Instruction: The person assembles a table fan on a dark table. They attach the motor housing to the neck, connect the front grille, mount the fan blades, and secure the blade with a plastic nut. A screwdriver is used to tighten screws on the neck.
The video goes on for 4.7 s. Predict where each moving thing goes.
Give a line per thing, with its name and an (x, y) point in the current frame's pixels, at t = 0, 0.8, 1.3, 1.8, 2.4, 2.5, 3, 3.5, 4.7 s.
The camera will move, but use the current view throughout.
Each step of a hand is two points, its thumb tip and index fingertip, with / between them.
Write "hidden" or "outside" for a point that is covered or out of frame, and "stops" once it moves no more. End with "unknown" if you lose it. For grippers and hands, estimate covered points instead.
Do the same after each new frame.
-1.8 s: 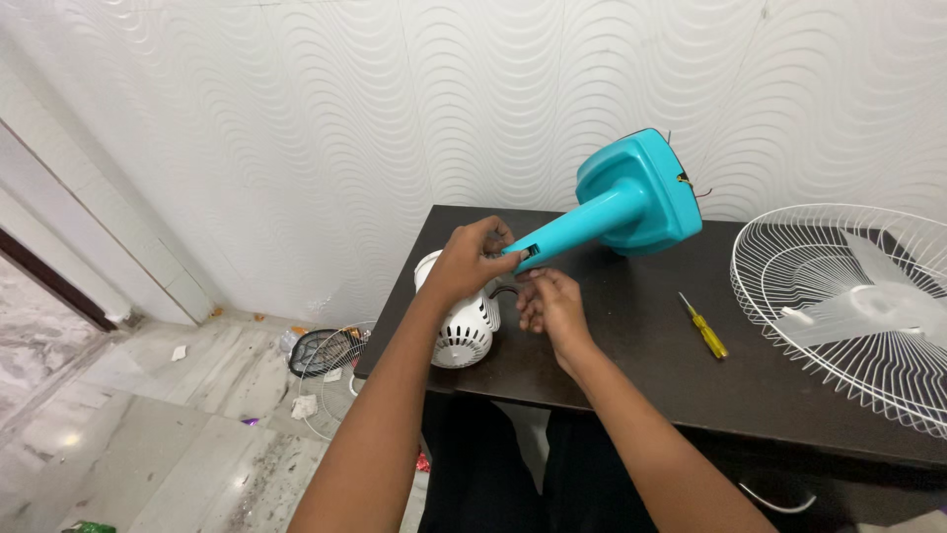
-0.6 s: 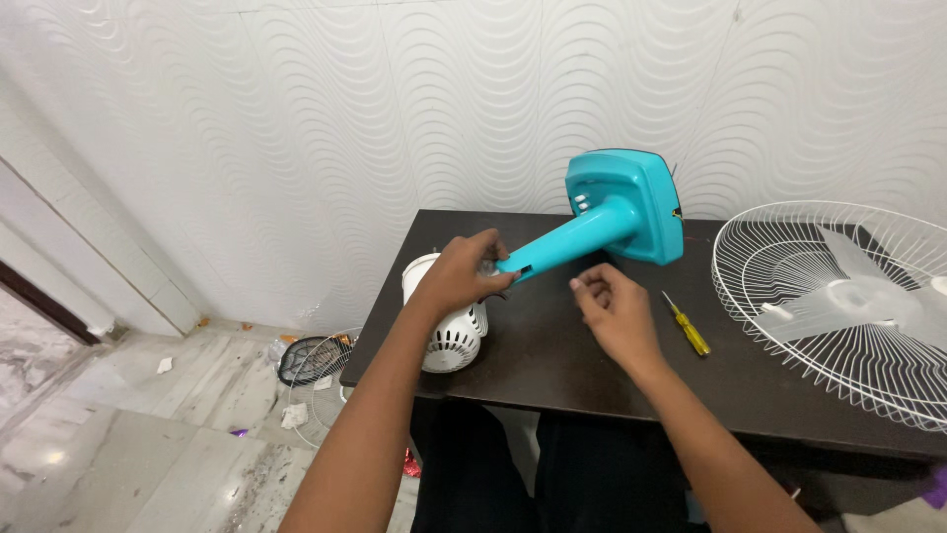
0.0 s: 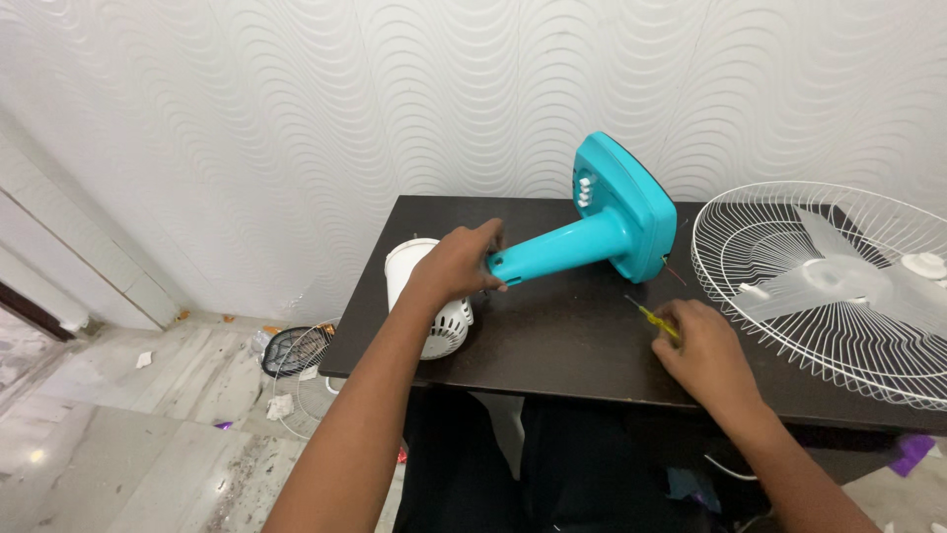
teal fan stand with white motor housing: (562, 249) (546, 265) (547, 264) (540, 270) stops
yellow screwdriver: (656, 320) (525, 240) (515, 241) (509, 244) (508, 241) stops
left hand: (507, 293)/(498, 246) (508, 302)/(502, 259) (507, 302)/(499, 260) (524, 264)/(512, 225) (518, 257)/(509, 233) (521, 242)/(506, 217) (523, 237)/(524, 189) (512, 230)/(505, 215) (510, 235)/(505, 195)
right hand: (659, 338)/(661, 313) (534, 229)/(532, 210) (522, 228)/(520, 212) (492, 218)/(530, 224) (512, 222)/(516, 212) (505, 223)/(519, 214) (512, 223)/(497, 200) (500, 223)/(519, 209) (510, 225)/(512, 217)

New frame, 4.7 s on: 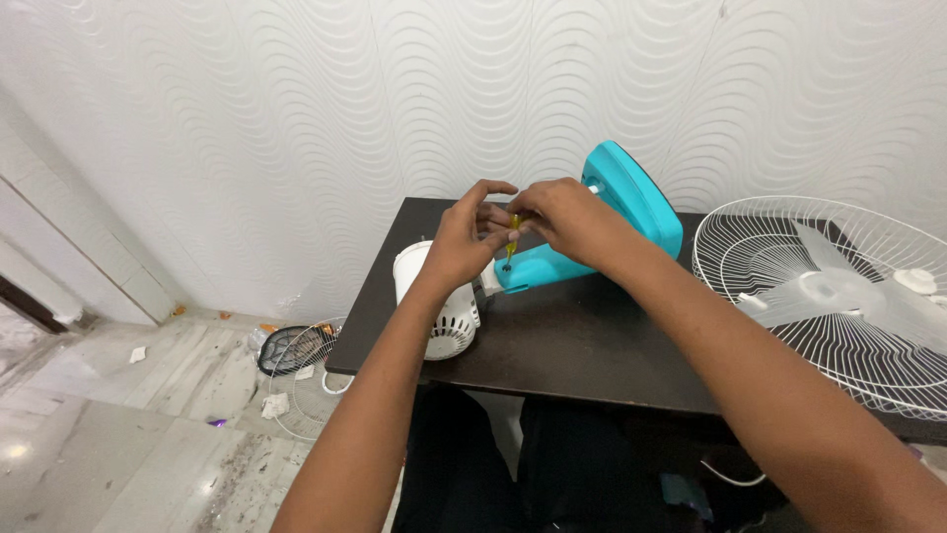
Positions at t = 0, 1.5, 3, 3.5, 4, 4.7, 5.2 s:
teal fan stand with white motor housing: (550, 266) (550, 266) (534, 279) (566, 258) (560, 250) (556, 218) (562, 225)
yellow screwdriver: (512, 237) (502, 238) (519, 262) (624, 327) stops
left hand: (517, 235)/(514, 196) (525, 246)/(519, 204) (508, 303)/(502, 263) (512, 300)/(504, 270) (509, 288)/(492, 270) (502, 247)/(482, 244) (508, 255)/(486, 249)
right hand: (518, 225)/(520, 218) (506, 233)/(525, 222) (510, 252)/(550, 254) (621, 328)/(646, 344) (535, 303)/(523, 292) (508, 283)/(501, 271) (514, 285)/(504, 276)

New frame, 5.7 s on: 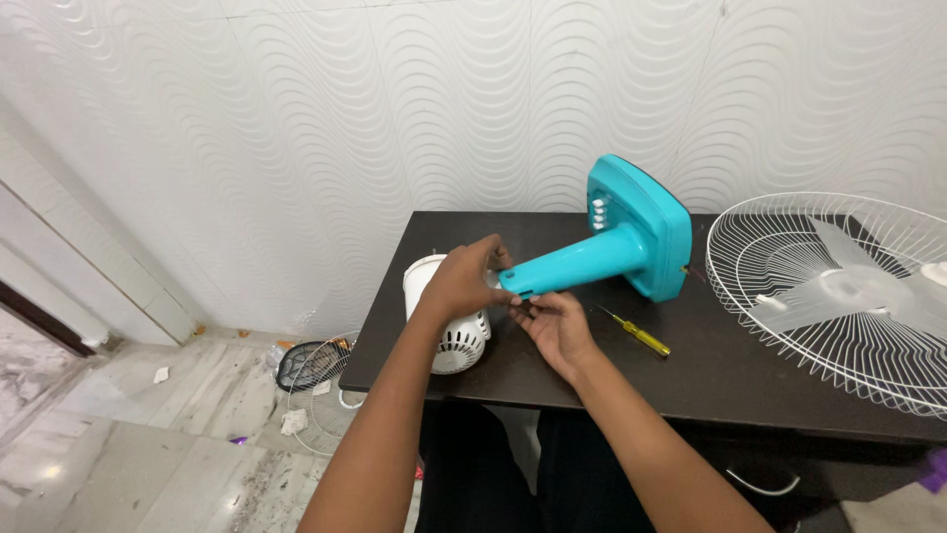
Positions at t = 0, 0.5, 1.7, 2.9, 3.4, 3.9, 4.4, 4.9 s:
teal fan stand with white motor housing: (571, 265) (569, 270) (555, 279) stops
yellow screwdriver: (635, 330) (609, 321) (528, 248) (504, 243) (506, 247) (510, 263) (511, 245) (510, 256)
left hand: (517, 307)/(504, 264) (526, 283)/(508, 231) (522, 313)/(509, 276) (520, 262)/(508, 238) (513, 252)/(520, 234) (521, 261)/(510, 250) (520, 259)/(517, 202) (511, 252)/(512, 213)
right hand: (537, 297)/(533, 290) (588, 326)/(590, 316) (536, 242)/(528, 223) (505, 242)/(508, 229) (509, 237)/(503, 224) (496, 244)/(518, 235) (528, 243)/(505, 214) (510, 241)/(526, 231)

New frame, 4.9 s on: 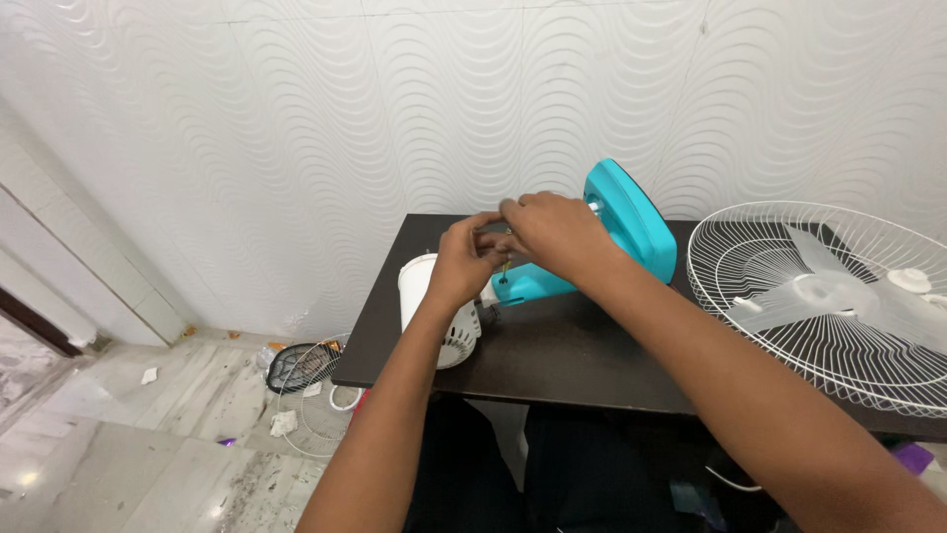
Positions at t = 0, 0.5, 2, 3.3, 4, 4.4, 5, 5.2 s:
left hand: (506, 251)/(508, 213) (523, 259)/(502, 251) (511, 258)/(506, 252) (513, 261)/(507, 247) (519, 270)/(502, 262) (514, 268)/(512, 259) (513, 262)/(495, 260) (516, 263)/(502, 256)
right hand: (506, 241)/(521, 232) (499, 245)/(515, 231) (512, 260)/(518, 240) (515, 242)/(508, 236) (515, 246)/(514, 236) (492, 245)/(520, 240) (500, 242)/(498, 228) (507, 254)/(491, 242)

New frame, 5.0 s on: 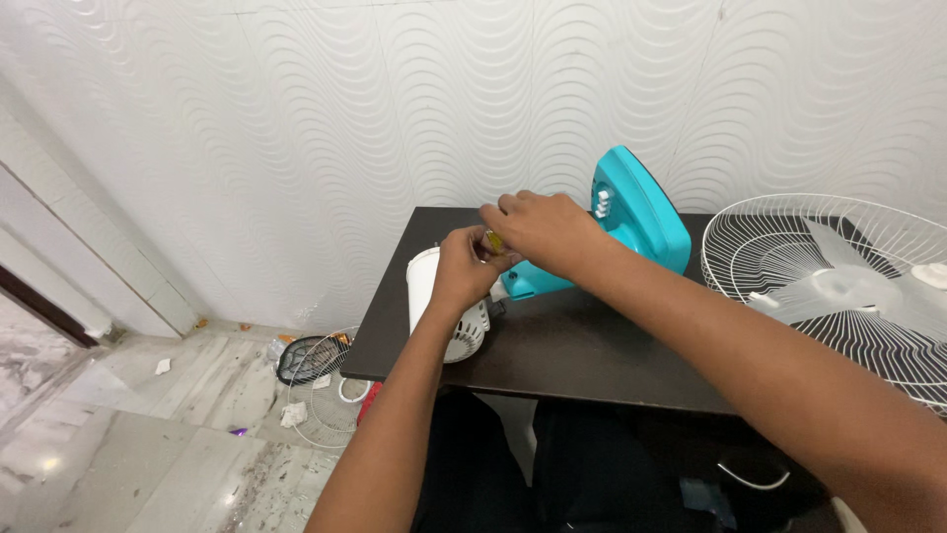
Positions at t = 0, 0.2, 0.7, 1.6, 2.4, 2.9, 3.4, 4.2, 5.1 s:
teal fan stand with white motor housing: (550, 281) (550, 281) (550, 281) (550, 281) (575, 262) (574, 263) (586, 250) (585, 250) (593, 264)
yellow screwdriver: (497, 243) (505, 253) (505, 256) (517, 246) (634, 337) (634, 339) stops
left hand: (520, 260)/(501, 257) (522, 261)/(509, 254) (519, 265)/(510, 258) (519, 267)/(515, 238) (454, 281)/(408, 267) (457, 286)/(412, 269) (479, 297)/(426, 246) (484, 298)/(425, 257) (486, 300)/(425, 259)
right hand: (507, 240)/(505, 225) (514, 252)/(498, 239) (523, 241)/(524, 237) (514, 232)/(544, 234) (645, 357)/(667, 364) (645, 357)/(665, 345) (646, 359)/(663, 346) (677, 243)/(717, 208) (649, 311)/(686, 286)

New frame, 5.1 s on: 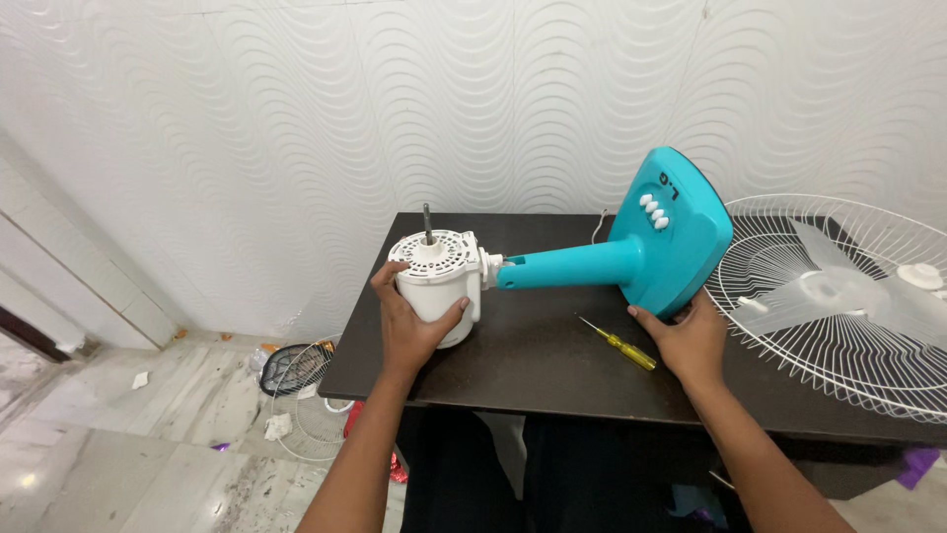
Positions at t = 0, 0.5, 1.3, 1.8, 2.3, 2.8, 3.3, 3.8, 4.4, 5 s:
translucent three-blade fan propeller: (840, 289) (840, 289) (840, 289) (857, 283) stops
bolt with white plastic knob: (752, 303) (752, 303) (752, 303) (752, 303) (752, 303) (742, 298) (764, 242) (779, 218) (745, 318) (751, 320)
left hand: (467, 303)/(403, 263) (474, 310)/(410, 270) (509, 304)/(472, 271) (633, 316)/(643, 286) (579, 316)/(579, 289) (457, 306)/(365, 256) (472, 309)/(403, 241) (470, 327)/(419, 258) (444, 329)/(408, 265) (447, 294)/(460, 251)
right hand: (631, 310)/(667, 284) (648, 318)/(676, 299) (819, 335)/(827, 321) (780, 307)/(769, 286) (839, 323)/(810, 306) (735, 312)/(737, 295) (766, 222)/(749, 231) (699, 240)/(764, 219) (685, 303)/(729, 299) (696, 325)/(735, 329)

